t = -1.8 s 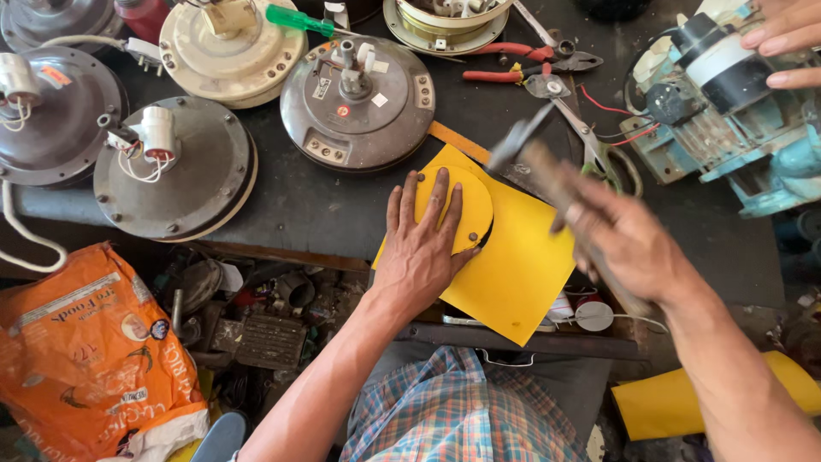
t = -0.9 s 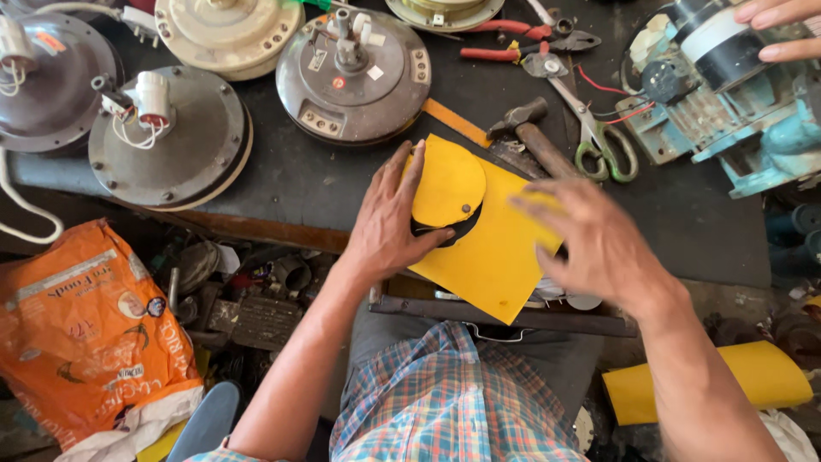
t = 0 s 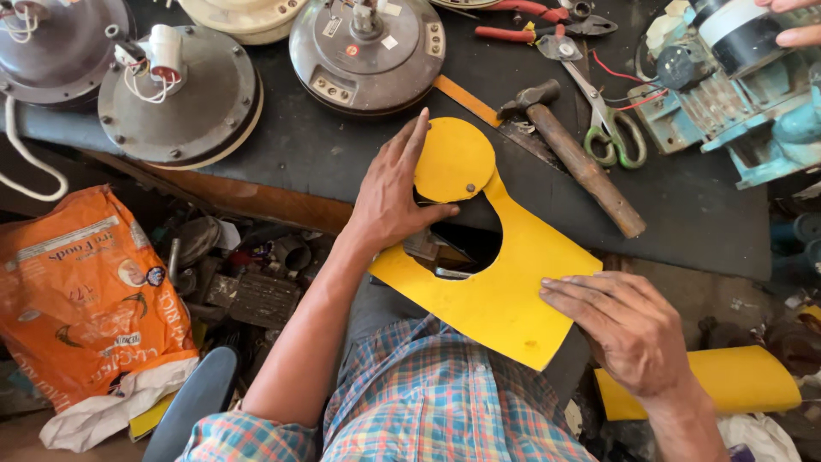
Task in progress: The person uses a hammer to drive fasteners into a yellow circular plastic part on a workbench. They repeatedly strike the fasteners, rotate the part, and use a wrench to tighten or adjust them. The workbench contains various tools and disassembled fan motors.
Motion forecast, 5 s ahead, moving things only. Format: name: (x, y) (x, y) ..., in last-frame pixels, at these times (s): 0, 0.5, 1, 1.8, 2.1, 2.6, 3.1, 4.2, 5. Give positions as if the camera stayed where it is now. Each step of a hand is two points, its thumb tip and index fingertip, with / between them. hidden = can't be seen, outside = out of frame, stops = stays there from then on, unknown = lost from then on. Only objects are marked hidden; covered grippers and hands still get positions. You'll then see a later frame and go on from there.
yellow sheet with circular cutout: (507, 287) (648, 347) hidden hidden hidden hidden outside stops
left hand: (451, 215)/(419, 108) (445, 200)/(439, 74) (436, 206)/(436, 94) (404, 179)/(429, 90) (420, 188)/(428, 90) (429, 192)/(428, 91) (439, 188)/(429, 90) stops
right hand: (567, 312)/(549, 292) (695, 359)/(659, 337) (695, 308)/(706, 277) (445, 192)/(447, 189) (438, 194)/(443, 180) (442, 205)/(444, 198) (459, 201)/(463, 193) (464, 202)/(475, 197) (465, 199)/(472, 193)

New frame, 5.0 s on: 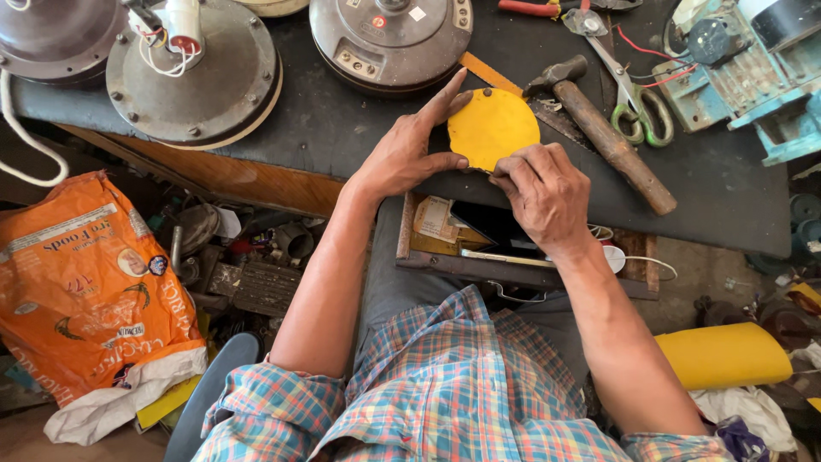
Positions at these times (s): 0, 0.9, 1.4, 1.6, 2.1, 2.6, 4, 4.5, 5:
wooden-handled hammer: (603, 133) (603, 133) (603, 133) (603, 133) (603, 133) (603, 133) (628, 169) (624, 197) (620, 198)
yellow-faced circular part: (493, 130) (497, 135) (514, 127) (517, 127) (510, 128) (514, 126) (514, 130) (515, 141) (514, 145)
left hand: (466, 169)/(460, 64) (474, 174)/(473, 59) (491, 191)/(521, 123) (507, 199)/(525, 129) (501, 181)/(539, 134) (495, 186)/(537, 145) (521, 180)/(516, 75) (525, 194)/(515, 70) (524, 196)/(515, 72)
right hand: (493, 178)/(502, 171) (520, 181)/(528, 159) (502, 189)/(503, 174) (525, 197)/(525, 174) (569, 183)/(569, 164) (566, 185)/(566, 170) (636, 183)/(653, 138) (637, 228)/(637, 174) (644, 222)/(643, 166)

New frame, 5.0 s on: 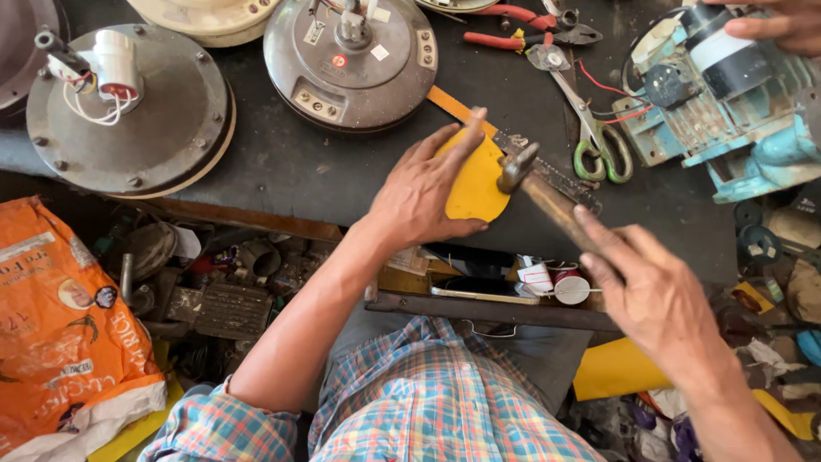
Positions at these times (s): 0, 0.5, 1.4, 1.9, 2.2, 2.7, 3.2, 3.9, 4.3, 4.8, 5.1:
wooden-handled hammer: (571, 221) (577, 217) (557, 244) (572, 236) (568, 237) (555, 243) (540, 247) (534, 250) (524, 250) (541, 242) (540, 237)
left hand: (479, 227)/(464, 106) (479, 226)/(469, 111) (480, 227)/(477, 121) (480, 227)/(477, 125) (480, 226)/(478, 126) (479, 230)/(478, 127) (474, 230)/(475, 124) (465, 231)/(462, 113) stops
right hand: (591, 257)/(589, 204) (592, 262)/(588, 208) (581, 277)/(581, 227) (580, 279)/(582, 232) (575, 279)/(577, 231) (568, 285)/(567, 237) (561, 290)/(555, 238) (549, 287)/(547, 236) (548, 292)/(543, 240) (551, 284)/(550, 236) (550, 279)/(552, 230)

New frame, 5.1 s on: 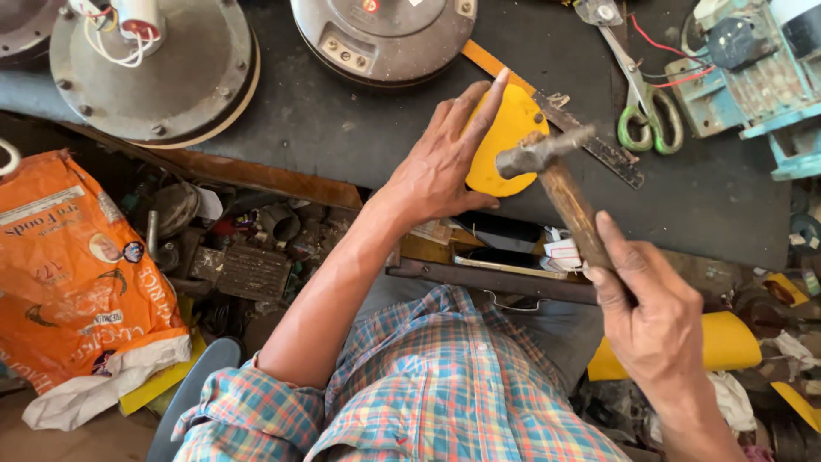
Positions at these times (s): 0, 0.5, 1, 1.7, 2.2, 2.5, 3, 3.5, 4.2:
wooden-handled hammer: (579, 218) (565, 219) (552, 224) (596, 189) (614, 181) (614, 177) (607, 172) (596, 178) (609, 170)
left hand: (489, 205)/(497, 76) (491, 203)/(494, 70) (492, 204)/(491, 69) (509, 190)/(485, 60) (508, 195)/(485, 55) (508, 194)/(484, 54) (509, 194)/(486, 53) stops
right hand: (583, 265)/(592, 211) (579, 269)/(586, 215) (577, 268)/(586, 215) (608, 239)/(615, 190) (610, 227)/(625, 177) (612, 222)/(623, 173) (611, 221)/(620, 171) (610, 223)/(619, 171) (619, 215)/(633, 162)

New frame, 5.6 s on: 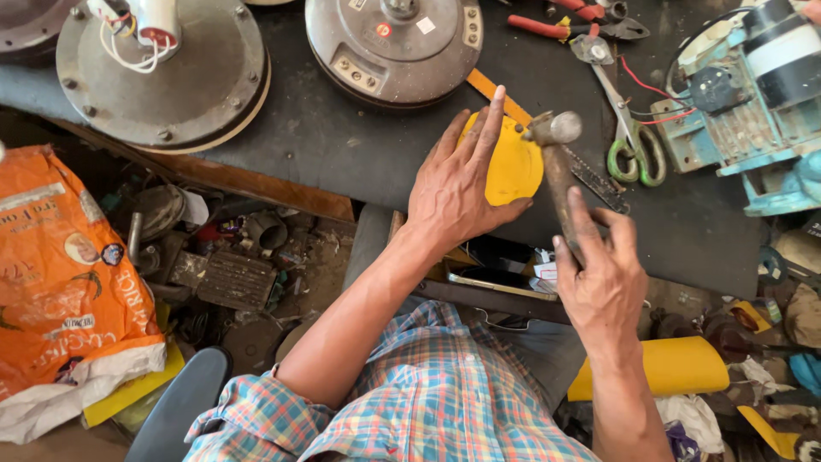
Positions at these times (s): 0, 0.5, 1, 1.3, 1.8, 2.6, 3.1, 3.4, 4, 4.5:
wooden-handled hammer: (564, 196) (556, 195) (561, 196) (558, 193) (556, 186) (556, 191) (551, 191) (559, 191) (560, 185) (551, 187)
right hand: (559, 243)/(574, 192) (556, 238)/(569, 189) (550, 239)/(567, 188) (547, 237)/(564, 187) (544, 234)/(559, 183) (541, 234)/(568, 180) (541, 235)/(571, 182) (543, 233)/(576, 180) stops

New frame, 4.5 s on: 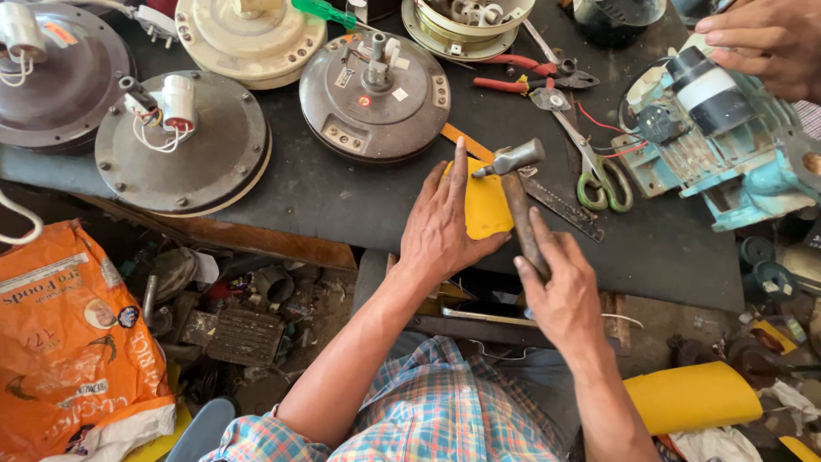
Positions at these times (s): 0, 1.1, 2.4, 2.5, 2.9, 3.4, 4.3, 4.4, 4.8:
wooden-handled hammer: (523, 221) (564, 241) (539, 264) (548, 260) (545, 266) (526, 275) stops
left hand: (506, 238)/(455, 139) (493, 248)/(472, 140) (490, 254)/(467, 138) (490, 254)/(468, 140) (483, 255)/(476, 147) (479, 255)/(477, 148) stops
right hand: (524, 260)/(543, 208) (564, 281)/(573, 236) (555, 303)/(558, 255) (556, 303)/(560, 255) (543, 305)/(551, 260) (535, 310)/(537, 270) (526, 310)/(529, 271) stops

